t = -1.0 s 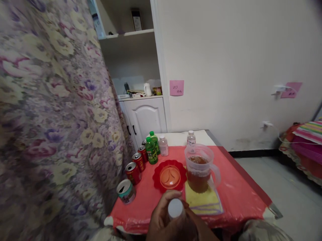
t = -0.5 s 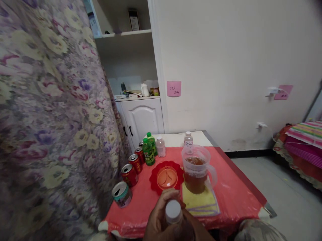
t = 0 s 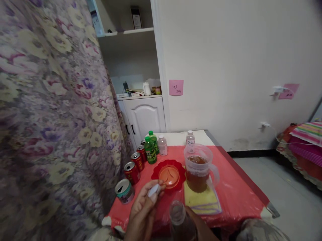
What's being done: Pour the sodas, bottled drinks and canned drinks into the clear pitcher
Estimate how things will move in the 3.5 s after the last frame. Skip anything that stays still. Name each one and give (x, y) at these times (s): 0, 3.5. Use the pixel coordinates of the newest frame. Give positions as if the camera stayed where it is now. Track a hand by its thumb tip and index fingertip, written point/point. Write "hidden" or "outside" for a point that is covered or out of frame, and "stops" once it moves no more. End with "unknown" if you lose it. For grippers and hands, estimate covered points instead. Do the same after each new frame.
clear bottle with red and green label: (181, 226) (224, 150)
left hand: (156, 194)/(156, 184) (147, 193)/(149, 184)
right hand: (178, 231)/(171, 210) (231, 159)/(226, 144)

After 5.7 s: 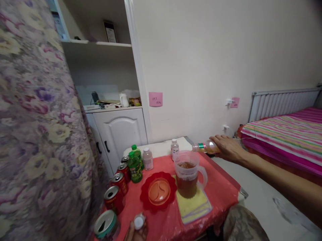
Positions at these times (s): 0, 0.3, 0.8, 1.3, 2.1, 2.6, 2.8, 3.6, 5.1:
clear bottle with red and green label: (210, 147) (209, 147) (209, 146) (212, 144) (212, 144) (212, 144) (212, 143) (210, 143) (204, 142)
right hand: (217, 153)/(210, 141) (214, 153)/(209, 142) (215, 152)/(208, 141) (218, 149)/(212, 138) (217, 148)/(211, 138) (218, 147)/(211, 137) (219, 145)/(211, 137) (217, 143)/(206, 137) (206, 140)/(197, 138)

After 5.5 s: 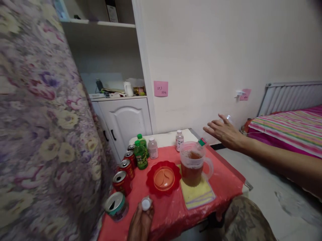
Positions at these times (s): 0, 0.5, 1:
clear bottle with red and green label: (211, 135) (218, 141) (184, 227)
left hand: (144, 203)/(144, 194) (144, 205)/(144, 201) unknown
right hand: (216, 132)/(205, 130) (219, 146)/(216, 130) outside/(177, 216)

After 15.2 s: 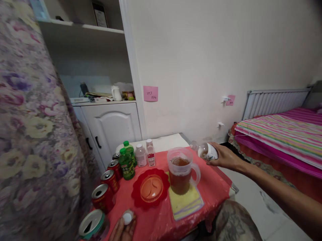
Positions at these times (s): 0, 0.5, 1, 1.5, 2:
tea bottle with white label: (207, 151) (203, 150) (201, 148) stops
right hand: (207, 162)/(205, 147) (205, 160)/(201, 145) (204, 156)/(201, 145) stops

